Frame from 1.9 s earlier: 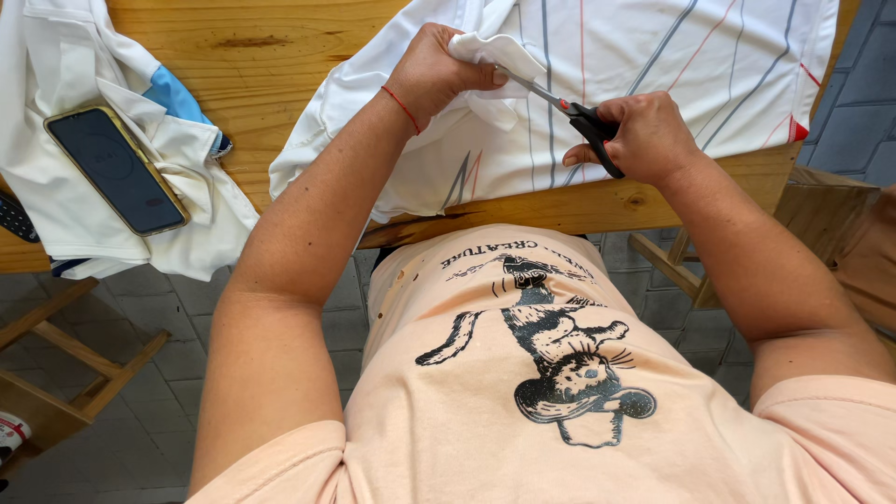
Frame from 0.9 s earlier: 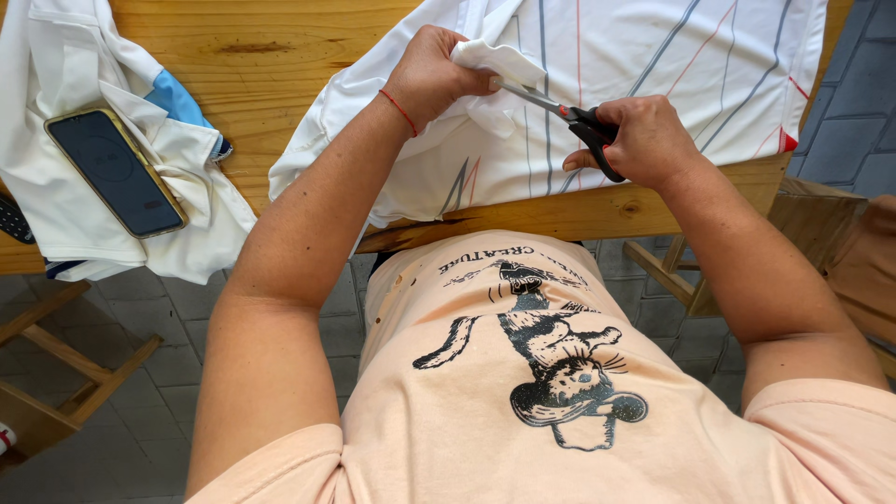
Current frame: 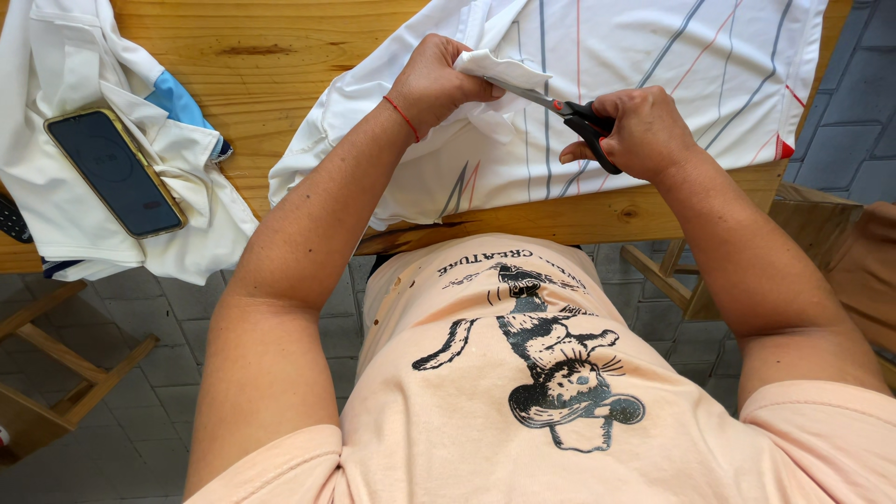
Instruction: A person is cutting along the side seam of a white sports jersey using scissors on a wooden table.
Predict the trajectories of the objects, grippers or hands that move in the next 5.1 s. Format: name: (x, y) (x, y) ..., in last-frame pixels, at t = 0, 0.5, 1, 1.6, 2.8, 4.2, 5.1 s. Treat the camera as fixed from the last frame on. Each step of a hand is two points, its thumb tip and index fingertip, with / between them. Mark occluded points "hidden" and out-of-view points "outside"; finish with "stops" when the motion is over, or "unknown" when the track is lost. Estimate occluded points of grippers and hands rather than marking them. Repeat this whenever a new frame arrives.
left hand: (503, 96)/(501, 86) (499, 86)/(487, 82) (506, 96)/(493, 88) (511, 94)/(499, 90) (445, 61)/(433, 50) (496, 95)/(496, 81) (504, 87)/(503, 77)

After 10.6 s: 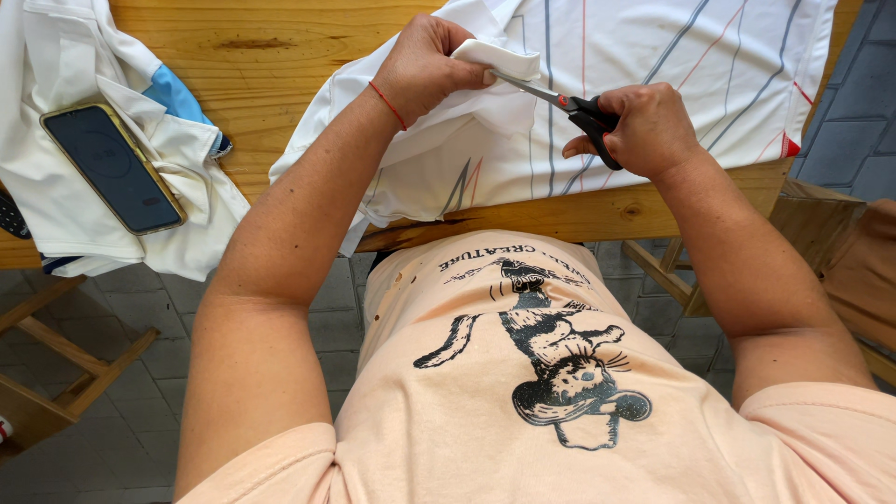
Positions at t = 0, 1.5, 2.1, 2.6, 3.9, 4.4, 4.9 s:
black-handled scissors with red pivot: (566, 104) (577, 111) (586, 127) (581, 125) (565, 111) (558, 108) (566, 107)
left hand: (493, 83)/(488, 75) (441, 56)/(440, 58) (465, 45)/(467, 22) (479, 70)/(498, 69) (515, 94)/(522, 81) (515, 89)/(519, 88) (513, 86)/(526, 78)
right hand: (564, 150)/(611, 131) (597, 142)/(628, 139) (587, 165)/(632, 154) (578, 167)/(614, 154) (562, 172)/(598, 140) (557, 169)/(598, 135) (562, 162)/(611, 137)

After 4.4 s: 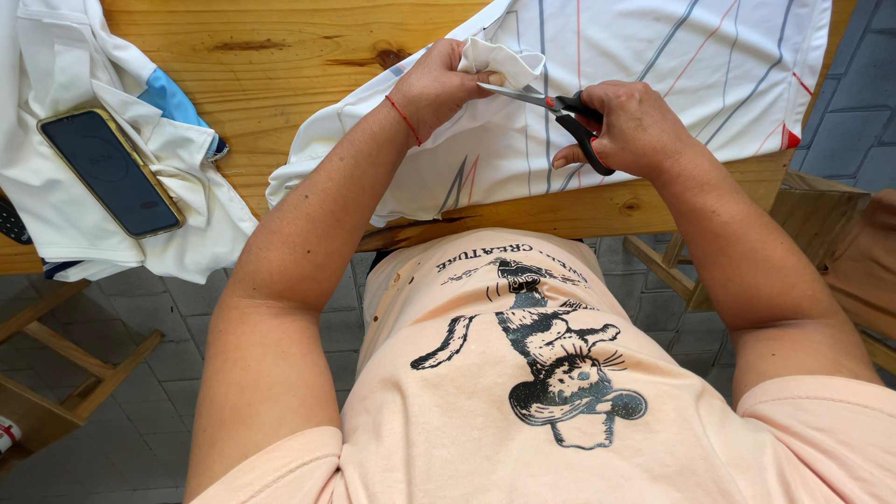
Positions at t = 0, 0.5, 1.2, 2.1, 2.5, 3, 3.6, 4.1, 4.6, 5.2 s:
black-handled scissors with red pivot: (553, 104) (562, 102) (568, 105) (573, 107) (570, 110) (561, 100) (570, 100) (572, 101) (572, 107) (569, 112)
left hand: (509, 85)/(513, 85) (506, 82)/(520, 74) (500, 79)/(507, 72) (495, 77)/(492, 74) (500, 85)/(500, 71) (501, 76)/(499, 73) (494, 81)/(501, 67) (491, 80)/(494, 65) (496, 91)/(498, 67) (502, 92)/(504, 69)
right hand: (554, 166)/(594, 131) (558, 158)/(608, 132) (566, 152)/(608, 135) (568, 156)/(596, 134) (567, 163)/(611, 141) (563, 160)/(606, 131) (568, 152)/(618, 126) (571, 147)/(621, 127) (571, 152)/(616, 133) (569, 170)/(602, 146)

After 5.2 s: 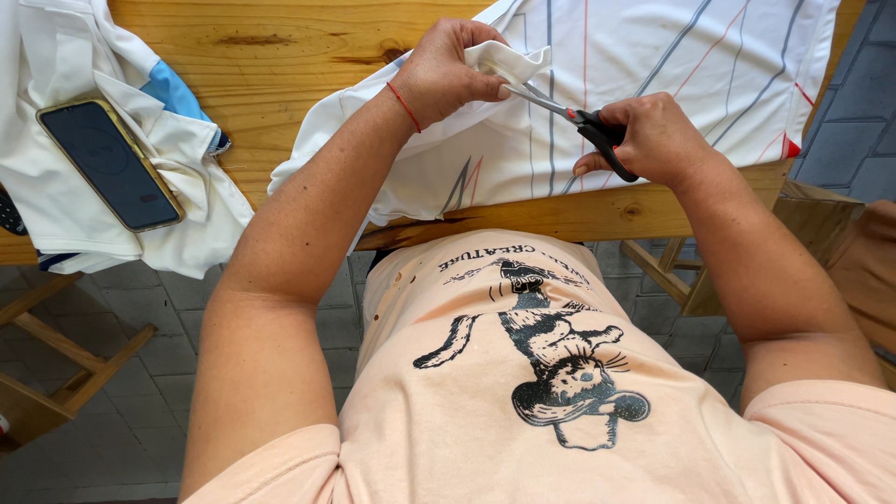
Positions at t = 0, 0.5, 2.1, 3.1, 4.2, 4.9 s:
black-handled scissors with red pivot: (574, 116) (571, 116) (605, 135) (569, 121) (547, 124) (539, 117)
white jersey with red and grey lines: (540, 126) (542, 127) (547, 121) (537, 122) (522, 116) (519, 116)
left hand: (509, 94)/(512, 71) (513, 102)/(522, 76) (468, 10)/(425, 29) (509, 70)/(502, 46) (516, 73)/(505, 59) (513, 81)/(503, 68)
right hand: (572, 173)/(606, 151) (575, 171)/(608, 150) (601, 184)/(639, 165) (554, 172)/(594, 167) (535, 181)/(558, 179) (527, 173)/(546, 166)

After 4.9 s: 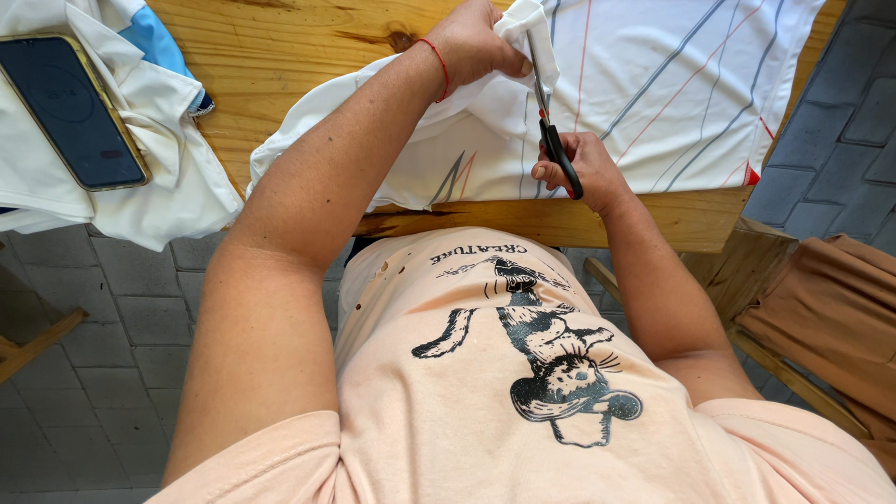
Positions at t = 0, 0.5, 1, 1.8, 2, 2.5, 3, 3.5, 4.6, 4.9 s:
left hand: (526, 77)/(517, 63) (526, 76)/(521, 62) (532, 63)/(534, 44) (524, 63)/(530, 41) (525, 65)/(529, 43) (524, 69)/(526, 54) (525, 48)/(520, 39) (525, 55)/(528, 34) (525, 44)/(511, 34) (528, 49)/(534, 33)
right hand: (528, 171)/(545, 167) (530, 170)/(551, 171) (532, 171)/(559, 176) (539, 176)/(547, 167) (536, 170)/(549, 163) (533, 170)/(555, 169) (537, 175)/(561, 177) (539, 176)/(550, 169) (535, 170)/(560, 172) (535, 173)/(559, 178)

